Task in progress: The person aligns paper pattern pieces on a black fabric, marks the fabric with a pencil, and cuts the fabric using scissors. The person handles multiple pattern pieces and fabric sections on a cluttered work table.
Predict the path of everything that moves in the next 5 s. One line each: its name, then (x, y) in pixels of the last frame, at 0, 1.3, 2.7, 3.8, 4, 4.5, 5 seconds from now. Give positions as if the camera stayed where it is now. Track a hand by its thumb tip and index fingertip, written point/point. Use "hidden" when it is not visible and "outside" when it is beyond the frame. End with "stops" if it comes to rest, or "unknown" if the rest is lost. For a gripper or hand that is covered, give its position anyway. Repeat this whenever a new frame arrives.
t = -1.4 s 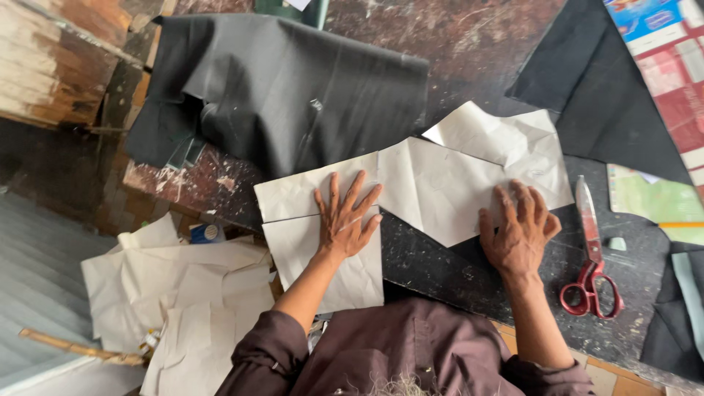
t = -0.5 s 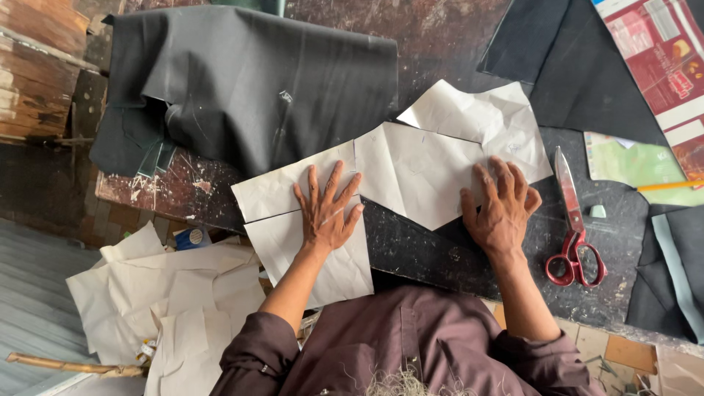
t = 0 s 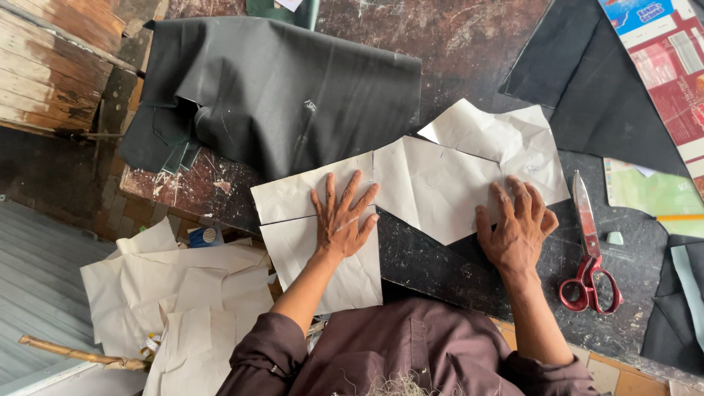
yellow pencil: (684, 217) outside (491, 183) (513, 174) (485, 154) (512, 161) (489, 229)
right hand: (479, 210)/(495, 184) (700, 226)/(687, 205) (493, 188)/(498, 171) (502, 179)/(515, 157) (470, 169)/(486, 137) (514, 165)/(521, 145) (492, 230)/(493, 217)

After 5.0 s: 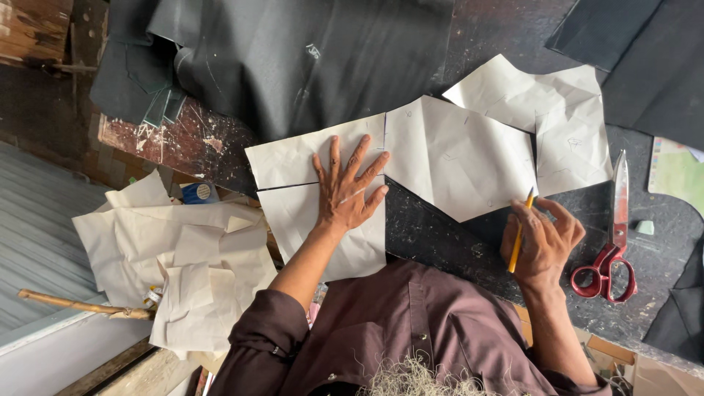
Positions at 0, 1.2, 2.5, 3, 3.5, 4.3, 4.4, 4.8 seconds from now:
yellow pencil: (520, 231) (549, 238) (605, 205) (562, 237) (607, 201) (381, 236) stops
left hand: (385, 188)/(387, 155) (386, 189)/(388, 155) (387, 187)/(389, 155) (387, 187)/(388, 155) (387, 188)/(387, 153) (348, 168)/(348, 141) (349, 170)/(349, 145) (345, 165)/(342, 136)
right hand: (512, 214)/(517, 201) (541, 215)/(546, 207) (611, 197)/(610, 187) (544, 218)/(540, 209) (587, 195)/(604, 176) (367, 247)/(363, 226) (363, 246)/(362, 226) (373, 253)/(359, 225)

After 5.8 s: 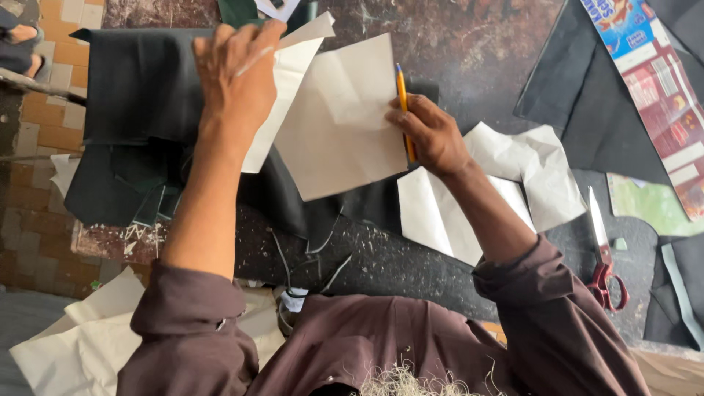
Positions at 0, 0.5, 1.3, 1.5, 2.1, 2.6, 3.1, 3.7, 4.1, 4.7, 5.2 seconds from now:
yellow pencil: (405, 112) (505, 217) (597, 179) (603, 174) (550, 242) (544, 232) (546, 232) (559, 227) (646, 251) stops
red-handled scissors: (604, 255) (604, 255) (604, 255) (604, 255) (604, 255) (604, 255) (604, 255) (604, 255) (604, 255) (593, 263) (586, 326)
hexagonal white paper pattern: (449, 215) (457, 212) (469, 219) (469, 218) (458, 221) (464, 212) (464, 209) stops
L-shaped white paper pattern: (531, 157) (531, 157) (538, 157) (543, 159) (625, 150) (625, 150) (625, 150) (625, 150) (625, 150) (625, 150) (604, 207)
long narrow white paper pattern: (277, 88) (298, 89) stops
wide trapezoid white paper pattern: (339, 119) (363, 106) stops
left hand: (272, 51)/(281, 15) (429, 197)/(429, 176) (425, 203)/(432, 172) (426, 201)/(426, 159) (432, 210)/(465, 196) (449, 218)/(472, 189) (449, 218)/(471, 189) (444, 218)/(487, 199) (448, 199)/(505, 201) stops
right hand: (397, 127)/(389, 113) (487, 199)/(490, 191) (554, 176)/(585, 173) (586, 171)/(597, 173) (507, 225)/(545, 226) (514, 214)/(546, 221) (513, 213)/(546, 222) (515, 217)/(559, 216) (644, 277)/(662, 246) (590, 300)/(604, 296) (621, 361)/(587, 368)

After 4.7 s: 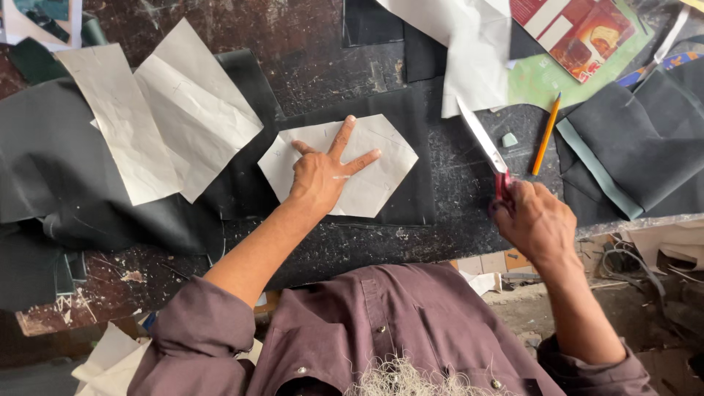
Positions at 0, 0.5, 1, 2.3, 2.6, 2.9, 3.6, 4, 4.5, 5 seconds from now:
red-handled scissors: (499, 171) (499, 240) (511, 233) (455, 210) (457, 214) (451, 222) (456, 208) (456, 200) (461, 194) (468, 197)
L-shaped white paper pattern: (471, 31) (465, 115) (553, 35) stops
left hand: (313, 167)/(376, 149) (316, 170)/(376, 145) (317, 172)/(376, 144) (320, 171)/(378, 145) (322, 171)/(380, 146) (327, 174)/(380, 146) (321, 171)/(378, 147) (319, 171)/(377, 143) (317, 171)/(378, 144) (307, 174)/(371, 146)
right hand: (500, 213)/(515, 202) (526, 271)/(512, 283) (555, 254)/(526, 283) (441, 249)/(483, 239) (448, 253)/(484, 237) (444, 259)/(480, 241) (465, 239)/(478, 247) (456, 232)/(476, 237) (460, 225)/(483, 232) (470, 229)/(489, 231)

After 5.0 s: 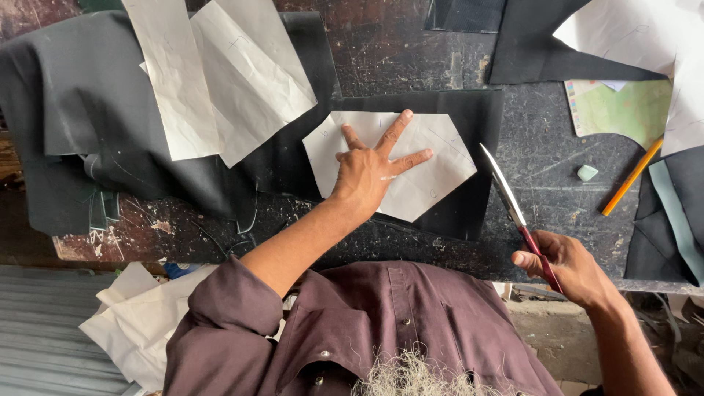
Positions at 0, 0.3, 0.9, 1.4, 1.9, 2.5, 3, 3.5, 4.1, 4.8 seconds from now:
red-handled scissors: (519, 222) (520, 220) (515, 214) (513, 212) (504, 195) (506, 165) (402, 319) (381, 259) (380, 254) (381, 250)
narrow black fabric offcut: hidden hidden hidden hidden hidden (484, 112) (556, 145) stops
left hand: (354, 163)/(429, 147) (351, 162)/(428, 143) (356, 162)/(431, 143) (355, 162)/(429, 144) (358, 164)/(430, 143) (363, 162)/(431, 141) (355, 160)/(434, 158) (341, 186)/(430, 162) (350, 167)/(432, 161) (344, 197)/(433, 160)
right hand: (515, 259)/(531, 261) (517, 261)/(527, 256) (507, 248)/(534, 261) (500, 239)/(530, 254) (486, 222)/(517, 236) (483, 196)/(509, 215) (412, 343)/(393, 356) (376, 270)/(356, 274) (364, 261)/(351, 271) (361, 251)/(350, 266)

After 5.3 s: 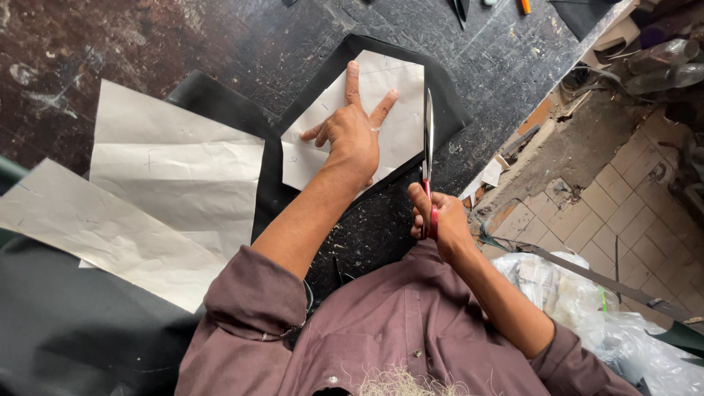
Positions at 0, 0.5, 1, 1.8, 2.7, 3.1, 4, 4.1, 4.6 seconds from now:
red-handled scissors: (426, 173) (428, 166) (427, 146) (421, 28) (380, 43) (378, 45) outside outside outside
small black fabric panel: (368, 114) (368, 114) (368, 114) (368, 114) (359, 123) (356, 120) stops
left hand: (358, 185)/(394, 91) (347, 170)/(393, 93) (337, 145)/(392, 93) (345, 131)/(391, 90) (369, 102)/(321, 103) (378, 94)/(322, 100) stops
right hand: (415, 189)/(418, 212) (412, 175)/(420, 202) (412, 158)/(421, 185) (422, 84)/(439, 75) (405, 75)/(414, 56) (404, 77)/(415, 55) outside outside outside

